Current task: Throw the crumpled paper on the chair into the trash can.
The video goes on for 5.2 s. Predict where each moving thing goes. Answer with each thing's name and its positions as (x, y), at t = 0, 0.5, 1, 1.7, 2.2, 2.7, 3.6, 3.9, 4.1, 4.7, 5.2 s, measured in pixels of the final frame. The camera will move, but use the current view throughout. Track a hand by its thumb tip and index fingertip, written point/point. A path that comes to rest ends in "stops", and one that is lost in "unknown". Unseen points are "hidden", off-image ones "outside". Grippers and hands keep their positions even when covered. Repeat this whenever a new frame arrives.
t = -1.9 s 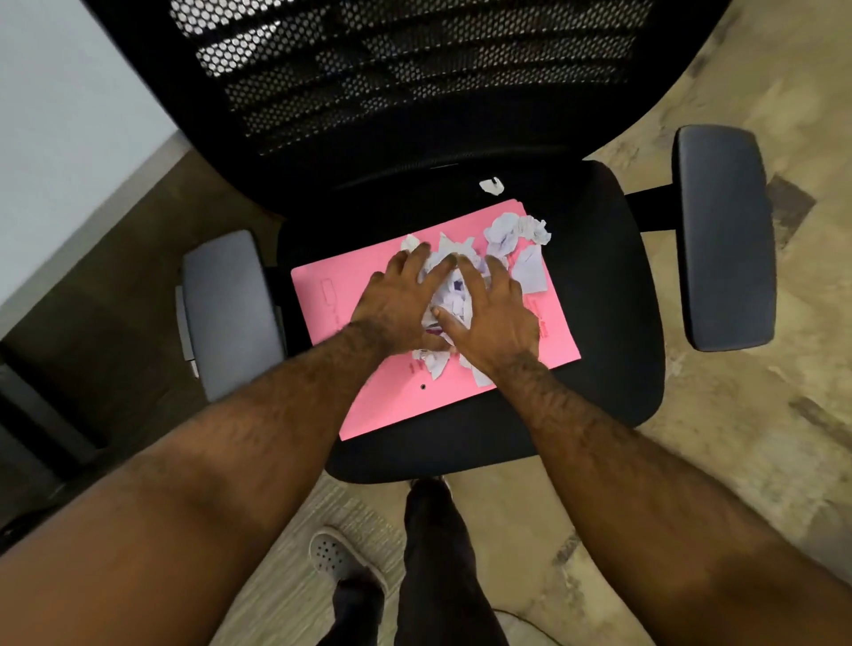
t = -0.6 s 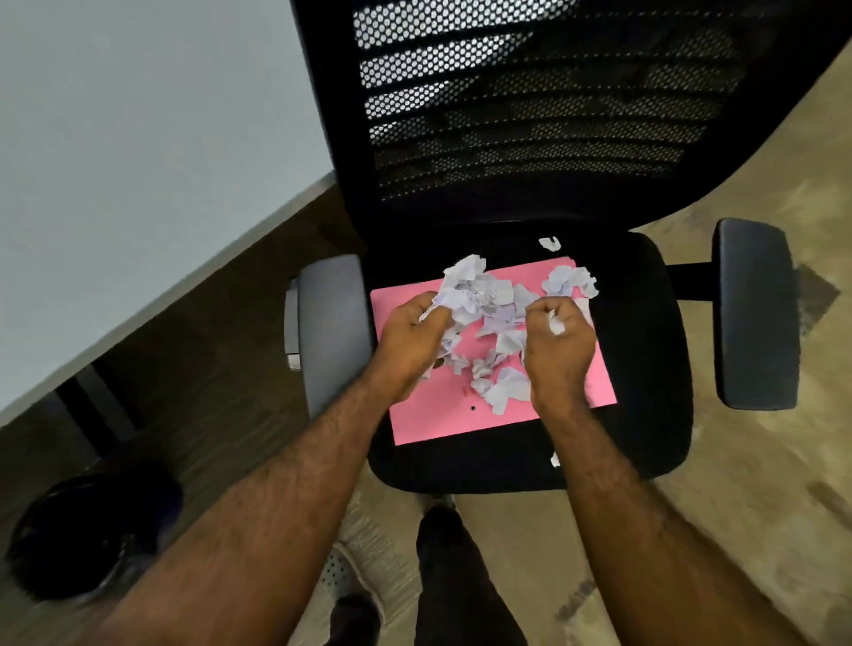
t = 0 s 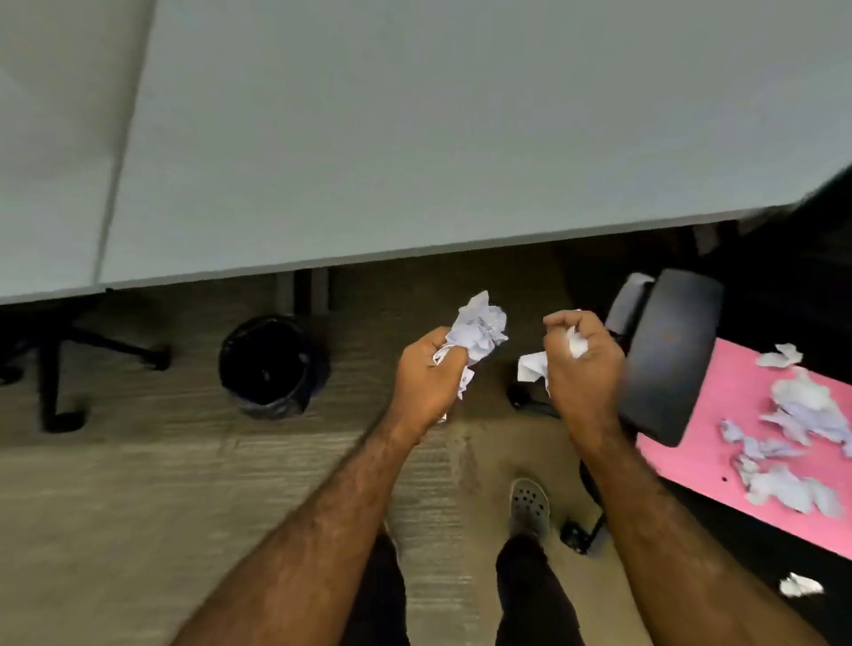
crumpled white paper scraps: (473, 332) (221, 393) (240, 373) hidden hidden hidden hidden hidden hidden hidden hidden
crumpled white paper scraps: (554, 356) (276, 391) (263, 366) hidden hidden hidden hidden hidden hidden hidden hidden
crumpled white paper scraps: (807, 402) (807, 402) (807, 402) (807, 402) (807, 402) (807, 402) (807, 402) (796, 406) (780, 411) (770, 403) (782, 348)
crumpled white paper scraps: outside outside outside outside outside outside outside outside (819, 423) (802, 409) (836, 382)
left hand: (463, 351)/(479, 349) (219, 405)/(227, 411) (244, 368)/(257, 377) (243, 393)/(234, 380) (272, 396)/(263, 376) (481, 434)/(474, 384) (828, 456)/(824, 383) (819, 457)/(843, 372) (798, 445)/(814, 390) (788, 410)/(786, 396) (799, 347)/(803, 356)
right hand: (553, 332)/(544, 321) (265, 369)/(266, 375) (256, 341)/(262, 352) (248, 380)/(259, 368) (283, 381)/(301, 380) (500, 409)/(512, 382) outside (842, 422)/outside (805, 427)/(849, 407) (825, 427)/(828, 411) outside

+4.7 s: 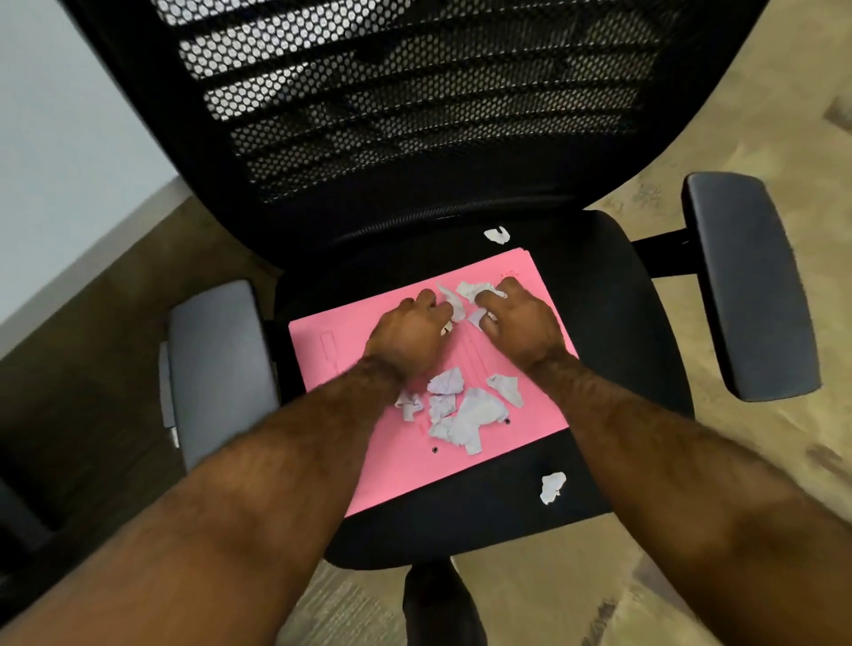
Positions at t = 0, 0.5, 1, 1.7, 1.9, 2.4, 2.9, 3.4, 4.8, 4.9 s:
crumpled white paper scraps: (447, 320) (325, 315) outside outside outside hidden hidden hidden hidden hidden
crumpled white paper scraps: (481, 298) (415, 301) outside outside outside hidden hidden hidden hidden hidden
crumpled white paper scraps: (433, 396) (433, 396) (433, 396) (433, 396) (433, 396) (433, 396) (433, 396) (433, 396) (449, 411) hidden
crumpled white paper scraps: (473, 417) (473, 417) (473, 417) (473, 417) (473, 417) (473, 417) (473, 417) (473, 417) (488, 417) (484, 393)
left hand: (449, 326)/(445, 309) (319, 318)/(325, 328) outside outside outside outside outside outside (475, 395)/(447, 398) (466, 388)/(443, 400)
right hand: (488, 314)/(483, 295) (419, 310)/(404, 307) outside outside outside outside outside outside (502, 385)/(515, 366) (486, 377)/(503, 356)

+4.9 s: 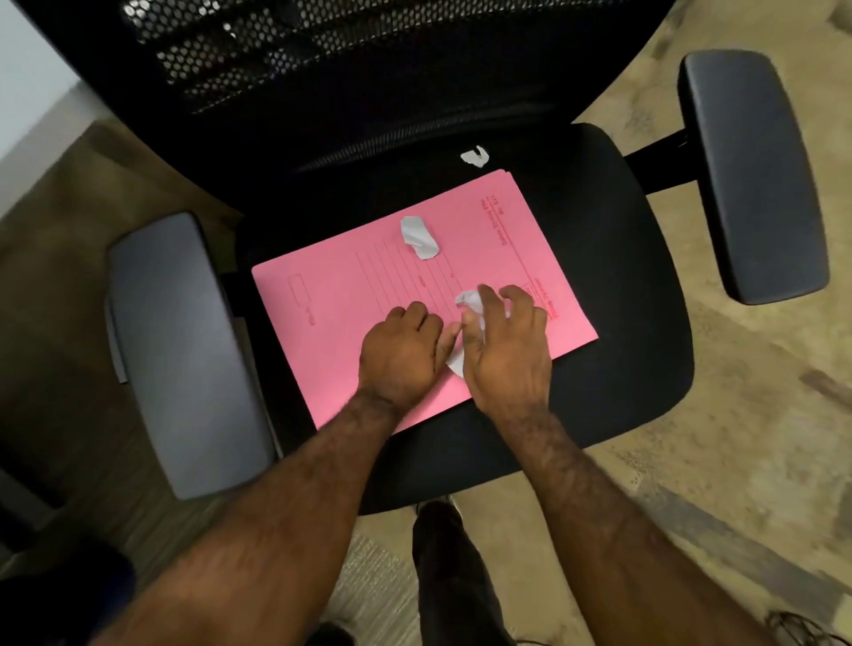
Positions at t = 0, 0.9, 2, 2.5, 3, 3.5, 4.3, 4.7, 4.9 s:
crumpled white paper scraps: (469, 326) (451, 304) (453, 205) (390, 187) outside outside outside hidden hidden
left hand: (448, 322)/(426, 339) (411, 239)/(397, 241) (451, 290)/(440, 271) (386, 273)/(392, 293) outside outside outside outside outside
right hand: (470, 309)/(488, 287) (460, 303)/(464, 286) (446, 153)/(467, 148) (394, 123)/(413, 161) outside outside outside outside outside

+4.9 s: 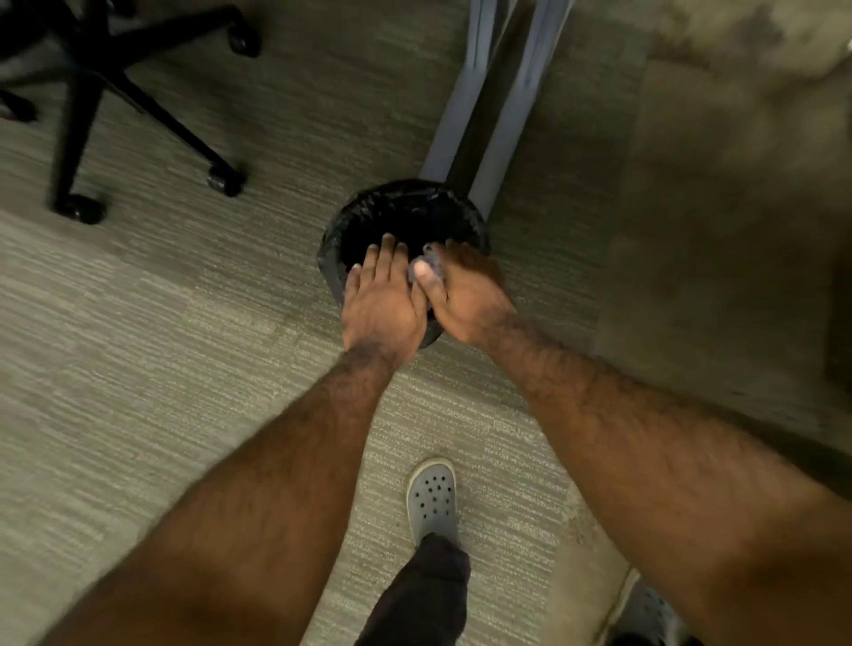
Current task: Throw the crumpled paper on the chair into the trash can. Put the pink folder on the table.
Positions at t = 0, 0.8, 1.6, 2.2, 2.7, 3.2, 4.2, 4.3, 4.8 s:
left hand: (416, 277)/(394, 244) outside unknown

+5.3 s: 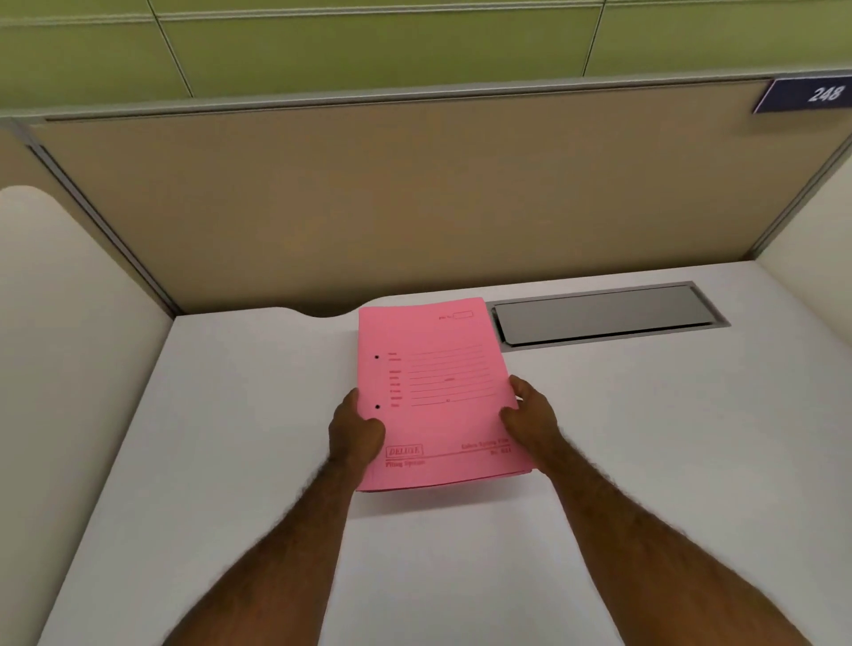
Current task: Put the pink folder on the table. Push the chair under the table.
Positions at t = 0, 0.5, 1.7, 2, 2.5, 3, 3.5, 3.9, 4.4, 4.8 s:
pink folder: (434, 390) (433, 371) stops
left hand: (372, 420)/(368, 392) (383, 419)/(382, 401) outside outside unknown
right hand: (508, 409)/(504, 380) (468, 411)/(482, 384) outside outside unknown

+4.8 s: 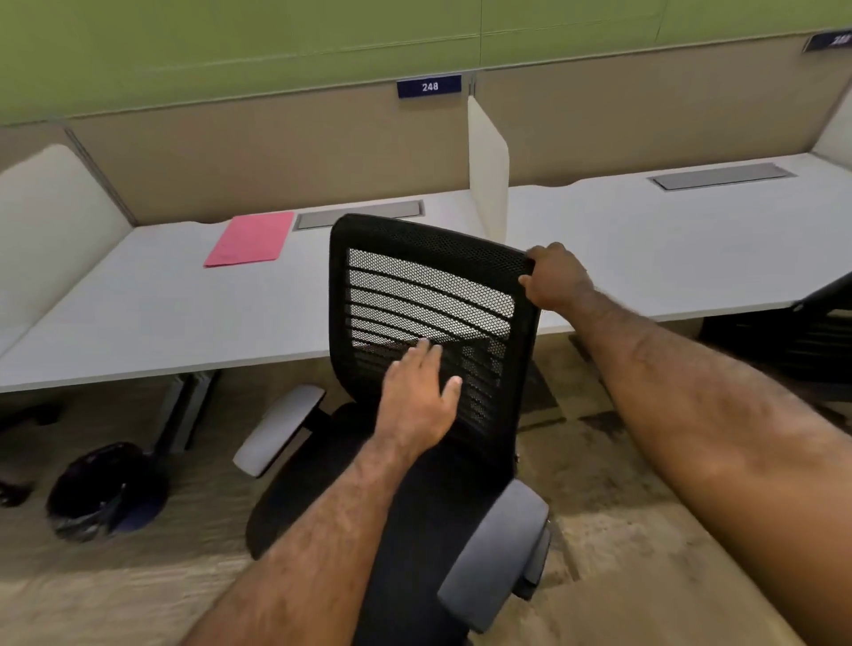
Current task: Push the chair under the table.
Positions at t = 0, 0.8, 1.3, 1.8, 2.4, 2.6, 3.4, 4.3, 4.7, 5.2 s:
black mesh-back office chair: (419, 426) (474, 451) (464, 529) (414, 586) (379, 597) (373, 599) (315, 603) (263, 501) (240, 466) (235, 428)
left hand: (456, 376)/(435, 341) (591, 514)/(546, 472) outside outside outside outside outside outside outside outside
right hand: (520, 278)/(532, 258) (594, 466)/(641, 426) (553, 617)/outside (580, 602)/(640, 523) (482, 600)/(505, 585) (436, 606)/(468, 570) outside/(329, 564) (156, 402)/(232, 376) (135, 351)/(210, 345) (128, 310)/(202, 326)

